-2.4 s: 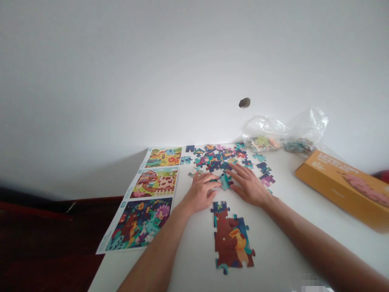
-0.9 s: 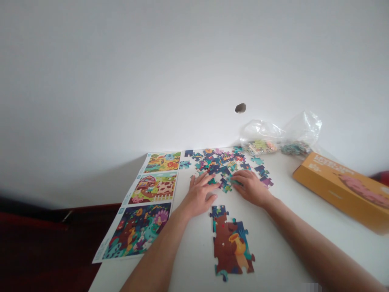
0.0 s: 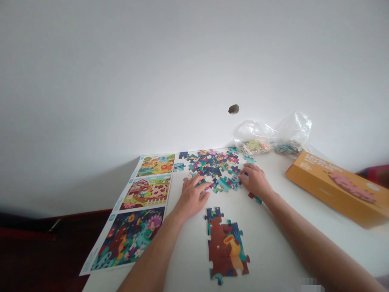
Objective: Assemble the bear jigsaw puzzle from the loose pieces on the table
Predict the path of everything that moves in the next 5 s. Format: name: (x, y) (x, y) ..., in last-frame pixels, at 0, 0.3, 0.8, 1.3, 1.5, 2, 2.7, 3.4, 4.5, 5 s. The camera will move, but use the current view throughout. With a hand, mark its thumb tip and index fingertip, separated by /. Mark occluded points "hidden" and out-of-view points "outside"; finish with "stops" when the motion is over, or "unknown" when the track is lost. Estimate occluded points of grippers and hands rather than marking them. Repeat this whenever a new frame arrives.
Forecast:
left hand: (207, 193)/(212, 185) (207, 193)/(212, 186) (207, 192)/(212, 186) (207, 192)/(212, 186) (207, 193)/(212, 186) (207, 193)/(212, 186) (207, 193)/(212, 186) (207, 192)/(210, 181) (206, 189)/(203, 172) (210, 192)/(208, 175)
right hand: (240, 175)/(241, 175) (241, 175)/(241, 176) (243, 173)/(241, 170) (238, 171)/(238, 165) (238, 171)/(238, 164) (239, 171)/(242, 165) (244, 170)/(242, 165) (239, 169)/(240, 166) (225, 192)/(223, 183) (222, 199)/(217, 181)

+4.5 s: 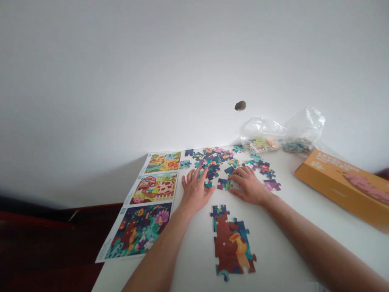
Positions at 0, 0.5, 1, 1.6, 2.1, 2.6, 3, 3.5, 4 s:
dark blue puzzle piece: hidden hidden hidden (224, 183) (225, 183) (226, 187) (223, 194) (221, 190) (219, 186)
left hand: (211, 186)/(209, 169) (216, 190)/(214, 172) (214, 189)/(212, 169) (209, 186)/(208, 175) (213, 198)/(215, 179) (212, 192)/(213, 179) (218, 197)/(221, 188) (217, 194)/(217, 187) (210, 187)/(216, 180)
right hand: (231, 189)/(228, 181) (228, 197)/(222, 179) (239, 188)/(223, 175) (230, 189)/(226, 180) (233, 186)/(229, 179) (231, 187)/(231, 185) (230, 198)/(227, 192) (230, 197)/(229, 194) (234, 183)/(230, 175)

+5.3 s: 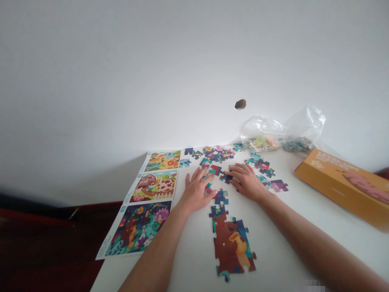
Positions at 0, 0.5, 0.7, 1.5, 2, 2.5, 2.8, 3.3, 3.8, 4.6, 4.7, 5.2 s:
teal puzzle piece with yellow flower: hidden hidden hidden hidden (270, 201) (270, 201) (270, 201) (270, 201) (270, 201) (270, 202) (269, 201) (259, 198)
dark blue puzzle piece: (221, 197) (218, 188) (218, 187) (211, 186) stops
right hand: (231, 180)/(227, 175) (236, 179)/(230, 172) (241, 175)/(241, 168) (245, 181)/(233, 174) (259, 169)/(261, 167) (246, 175)/(249, 167) (244, 175)/(251, 171) (253, 164)/(251, 162) (258, 168)/(251, 161) (263, 198)/(267, 186) (269, 208)/(270, 192) (263, 200)/(258, 195)

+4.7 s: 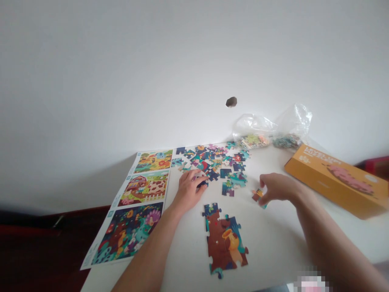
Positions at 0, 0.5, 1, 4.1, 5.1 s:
assembled bear puzzle section: (224, 240) (224, 240) (224, 242) (213, 236) (213, 236)
teal puzzle piece with yellow flower: (260, 197) (250, 195) (250, 196) (237, 213) (219, 189)
left hand: (204, 185)/(208, 179) (204, 185)/(208, 178) (229, 232)/(231, 211) (210, 190)/(212, 184) (215, 188)/(211, 187)
right hand: (260, 203)/(262, 188) (254, 196)/(250, 192) (250, 198)/(248, 190) (245, 225)/(237, 203) (221, 191)/(221, 182)

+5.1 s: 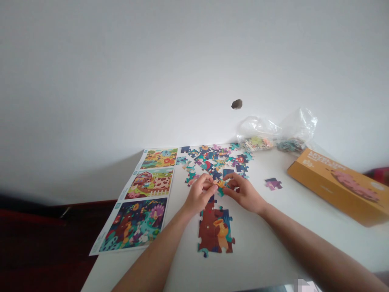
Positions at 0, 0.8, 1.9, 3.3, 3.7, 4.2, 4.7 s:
assembled bear puzzle section: (215, 228) (215, 228) (215, 228) (215, 228) (215, 228) (214, 235) (212, 220)
teal puzzle piece with yellow flower: (222, 187) (220, 200) (217, 204) (222, 203) (231, 202) (234, 202) (234, 201)
left hand: (218, 186)/(214, 185) (214, 188)/(215, 193) (212, 193)/(215, 194) (206, 202)/(207, 203) (206, 201)/(206, 201) (222, 235)/(227, 200) (218, 220)/(219, 198)
right hand: (224, 190)/(224, 181) (224, 193)/(220, 193) (222, 200)/(220, 199) (220, 205)/(228, 200) (227, 199)/(235, 201) (239, 215)/(236, 202) (238, 211)/(236, 195)

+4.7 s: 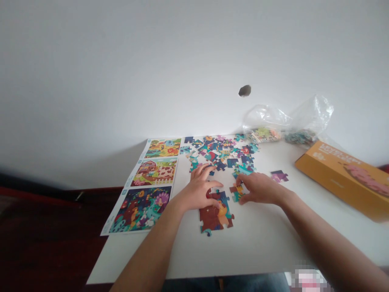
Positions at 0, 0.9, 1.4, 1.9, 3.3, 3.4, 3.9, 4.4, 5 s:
teal puzzle piece with yellow flower: (238, 191) (232, 236) (229, 239) (229, 238) (228, 243) stops
left hand: (222, 209)/(223, 188) (219, 204)/(221, 187) (219, 203)/(222, 188) (220, 203)/(223, 190) (222, 207)/(227, 194) (222, 207)/(227, 194) (202, 174)/(203, 165) (200, 171)/(201, 164) (190, 165)/(197, 160)
right hand: (241, 202)/(239, 186) (233, 235)/(234, 231) (230, 232)/(237, 225) (234, 228)/(225, 229) (255, 236)/(229, 236) (253, 237)/(230, 233) (244, 172)/(245, 165) (244, 172)/(238, 167) (240, 174)/(235, 170)

